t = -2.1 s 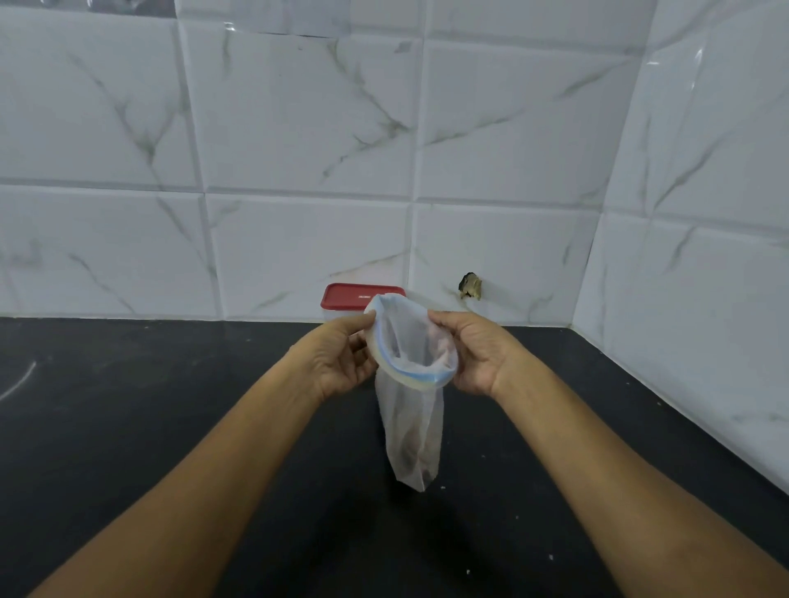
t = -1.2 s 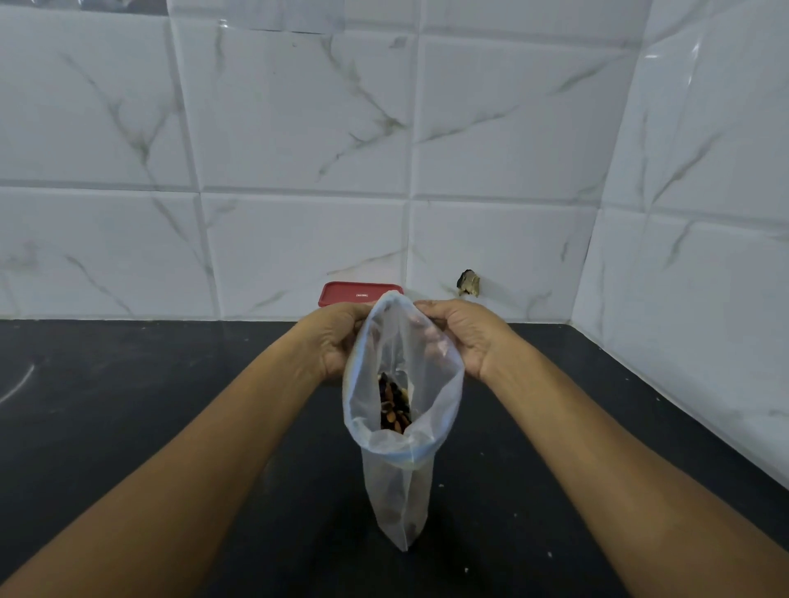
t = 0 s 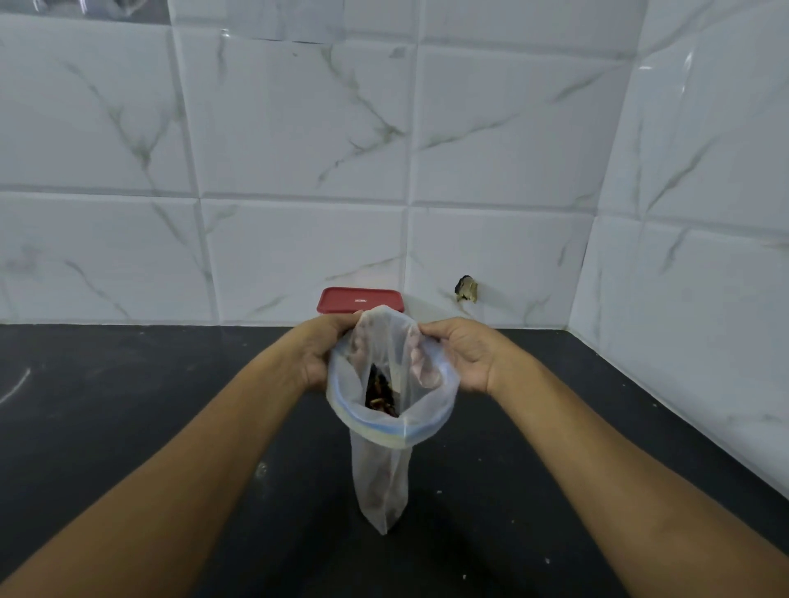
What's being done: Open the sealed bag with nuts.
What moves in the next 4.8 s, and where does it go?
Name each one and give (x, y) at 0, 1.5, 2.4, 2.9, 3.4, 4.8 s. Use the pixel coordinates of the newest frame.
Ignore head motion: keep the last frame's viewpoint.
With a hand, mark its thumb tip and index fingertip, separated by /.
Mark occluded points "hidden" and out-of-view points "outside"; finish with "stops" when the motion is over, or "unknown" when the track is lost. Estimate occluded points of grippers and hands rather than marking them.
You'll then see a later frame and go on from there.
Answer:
large zip bag of nuts: (388, 413) (381, 379) (388, 404) (391, 429) (386, 435) (379, 420)
left hand: (376, 326)/(381, 342) (348, 356)/(356, 352) (363, 344)/(366, 353) (384, 349)/(386, 360) (366, 347)/(352, 368) (361, 382)/(355, 395)
right hand: (409, 335)/(400, 340) (413, 349)/(413, 345) (406, 345)/(401, 343) (400, 350)/(392, 355) (409, 358)/(410, 357) (409, 387)/(416, 408)

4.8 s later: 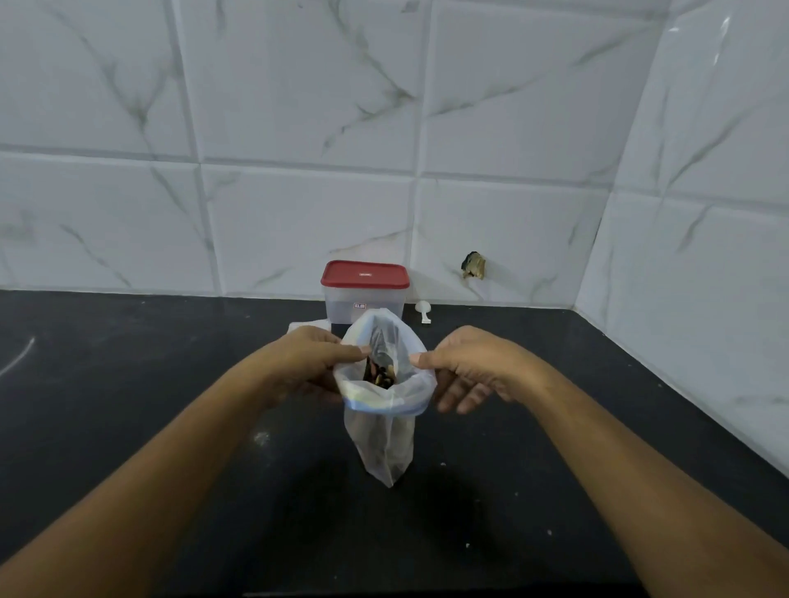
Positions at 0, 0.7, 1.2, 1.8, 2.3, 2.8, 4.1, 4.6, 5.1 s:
large zip bag of nuts: (385, 392) (380, 375) (390, 361) (384, 361) (400, 385) (399, 403) (397, 404) (387, 402) (389, 396)
left hand: (367, 354)/(360, 367) (358, 325)/(364, 322) (351, 337)/(356, 341) (348, 354)/(357, 330) (358, 328)/(378, 342) (367, 331)/(373, 340) (370, 339)/(375, 349) (365, 351)/(369, 357) (358, 383)/(351, 397)
right hand: (415, 360)/(422, 381) (407, 341)/(408, 354) (425, 335)/(421, 330) (445, 341)/(422, 338) (431, 320)/(405, 335) (417, 335)/(409, 338) (431, 349)/(420, 349) (413, 358)/(410, 362) (412, 377)/(410, 383)

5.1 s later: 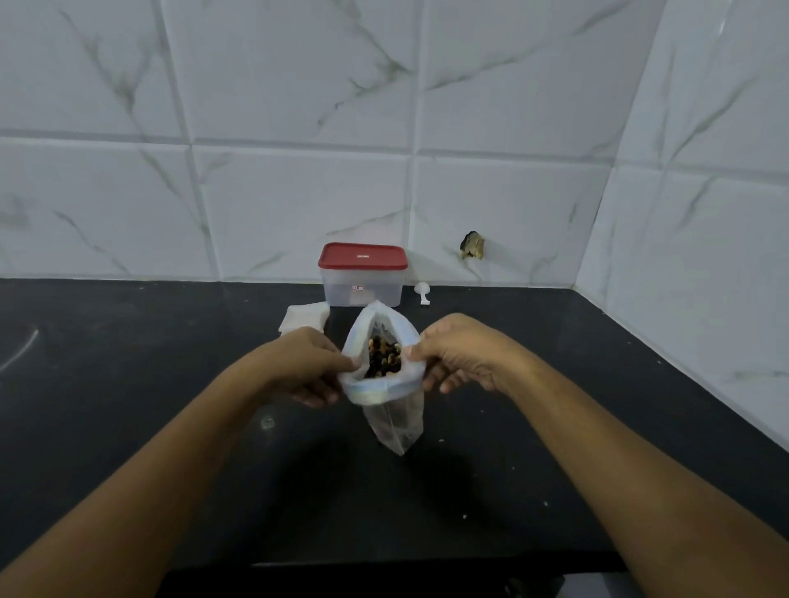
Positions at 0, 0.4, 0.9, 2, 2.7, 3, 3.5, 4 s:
large zip bag of nuts: (387, 375) (376, 366) (378, 342) (382, 373) (385, 389) (384, 391) (386, 392) (384, 380)
left hand: (356, 363)/(349, 377) (356, 347)/(354, 364) (341, 345)/(347, 343) (339, 345)/(358, 355) (371, 332)/(369, 322) (352, 322)/(352, 333) (350, 345)/(349, 356) (354, 338)/(362, 341)
right hand: (410, 355)/(409, 362) (398, 351)/(399, 370) (410, 344)/(400, 338) (427, 338)/(409, 351) (398, 326)/(408, 333) (417, 332)/(420, 348) (419, 344)/(417, 351) (408, 343)/(405, 335)

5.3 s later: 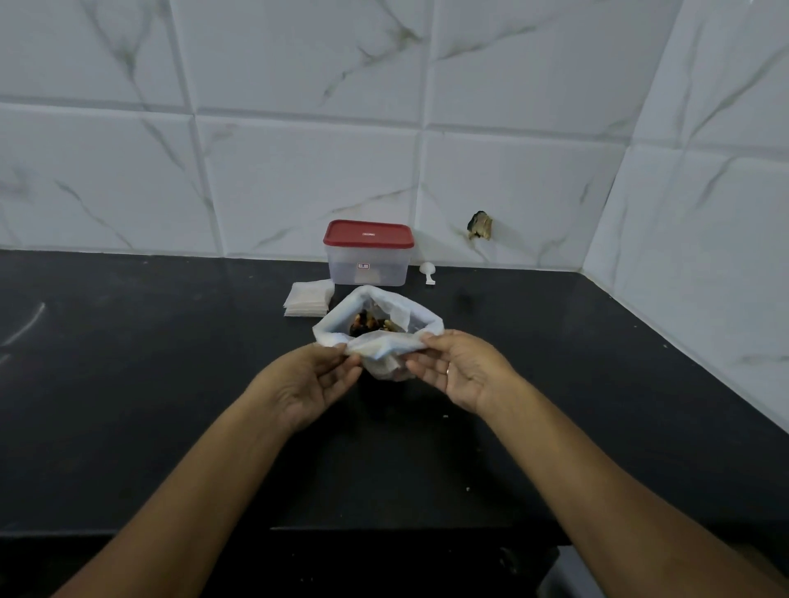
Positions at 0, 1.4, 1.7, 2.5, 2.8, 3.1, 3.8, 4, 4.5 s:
large zip bag of nuts: (378, 333) (382, 357) (386, 365) (394, 382) (394, 383) (388, 389) (390, 382) (390, 373) (390, 358)
left hand: (349, 350)/(353, 348) (349, 342)/(353, 344) (353, 346)/(362, 345) (374, 314)/(377, 320) (372, 328)/(383, 337) (381, 321)/(373, 332) (361, 343)/(351, 356) (363, 333)/(367, 343) (360, 359)/(359, 365)
right hand: (416, 339)/(415, 339) (414, 324)/(403, 345) (413, 348)/(395, 353) (400, 316)/(399, 329) (418, 329)/(409, 339) (405, 326)/(412, 345) (420, 344)/(438, 361) (419, 339)/(425, 359) (418, 355)/(425, 366)

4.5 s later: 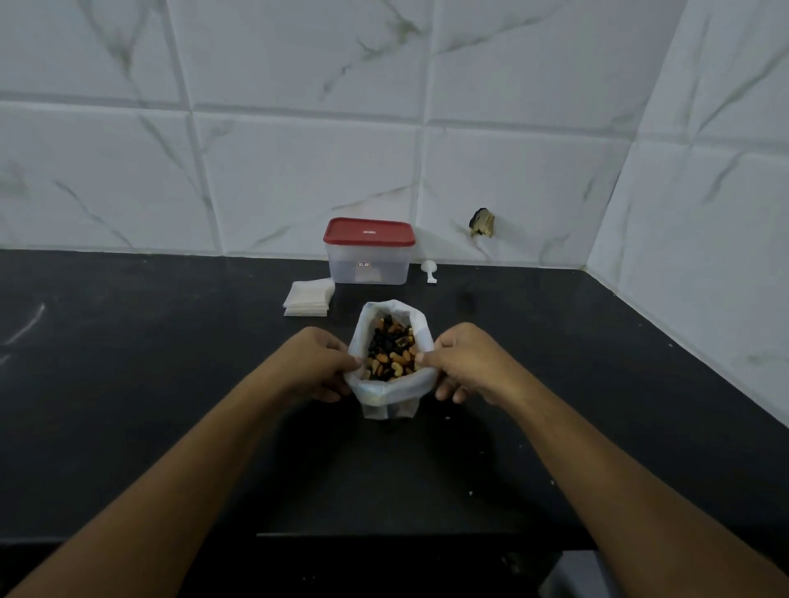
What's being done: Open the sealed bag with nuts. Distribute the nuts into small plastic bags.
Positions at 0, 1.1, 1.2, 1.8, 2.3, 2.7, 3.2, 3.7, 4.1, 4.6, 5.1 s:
large zip bag of nuts: (391, 359) (388, 335) (387, 333) (383, 340) (389, 356) (388, 363) (392, 374) (394, 377) (389, 364) (447, 332) (444, 330)
left hand: (360, 360)/(359, 367) (363, 369)/(365, 355) (361, 367)/(366, 352) (346, 351)/(341, 351) (346, 333)/(334, 329) (363, 320)/(367, 319) (380, 302)/(378, 321) (357, 344)/(354, 357) (365, 359)/(350, 320) (410, 331)/(408, 306) (409, 338)/(399, 308)
right hand: (419, 356)/(427, 368) (415, 358)/(408, 353) (415, 355)/(406, 350) (421, 360)/(410, 360) (431, 323)/(423, 344) (417, 318)/(412, 327) (415, 306)/(410, 325) (425, 346)/(428, 363) (424, 349)/(433, 342) (490, 321)/(477, 319) (480, 333)/(479, 322)

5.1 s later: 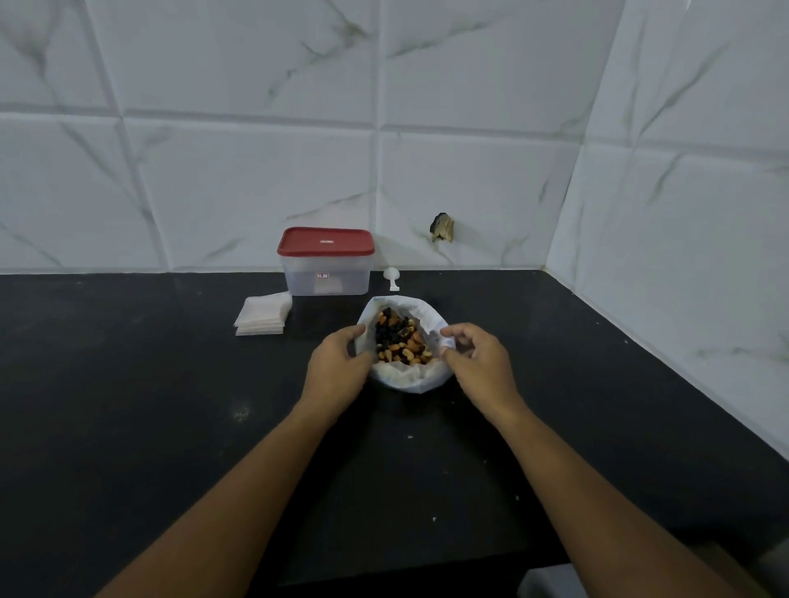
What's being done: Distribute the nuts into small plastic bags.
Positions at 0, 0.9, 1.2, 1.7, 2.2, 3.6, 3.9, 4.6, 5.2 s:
large zip bag of nuts: (404, 343) (386, 342) stops
stack of small plastic bags: (263, 313) (263, 313) (258, 316) (273, 359) (298, 421) (301, 443) stops
single small clear plastic bag: hidden hidden hidden hidden hidden (330, 293) (324, 291) (329, 306) (331, 313)
left hand: (369, 352)/(358, 320) (201, 325)/(197, 314) (211, 326)/(205, 313) (209, 326)/(211, 314) (258, 360)/(265, 350) (298, 305)/(299, 307) (333, 297)/(333, 305) (335, 307)/(339, 314) (334, 315)/(336, 323)
right hand: (442, 342)/(441, 331) (279, 315)/(281, 312) (253, 299)/(262, 288) (268, 347)/(263, 333) (295, 400)/(293, 380) (365, 288)/(363, 291) (339, 303)/(343, 307) (338, 321)/(340, 314) (343, 318)/(345, 323)

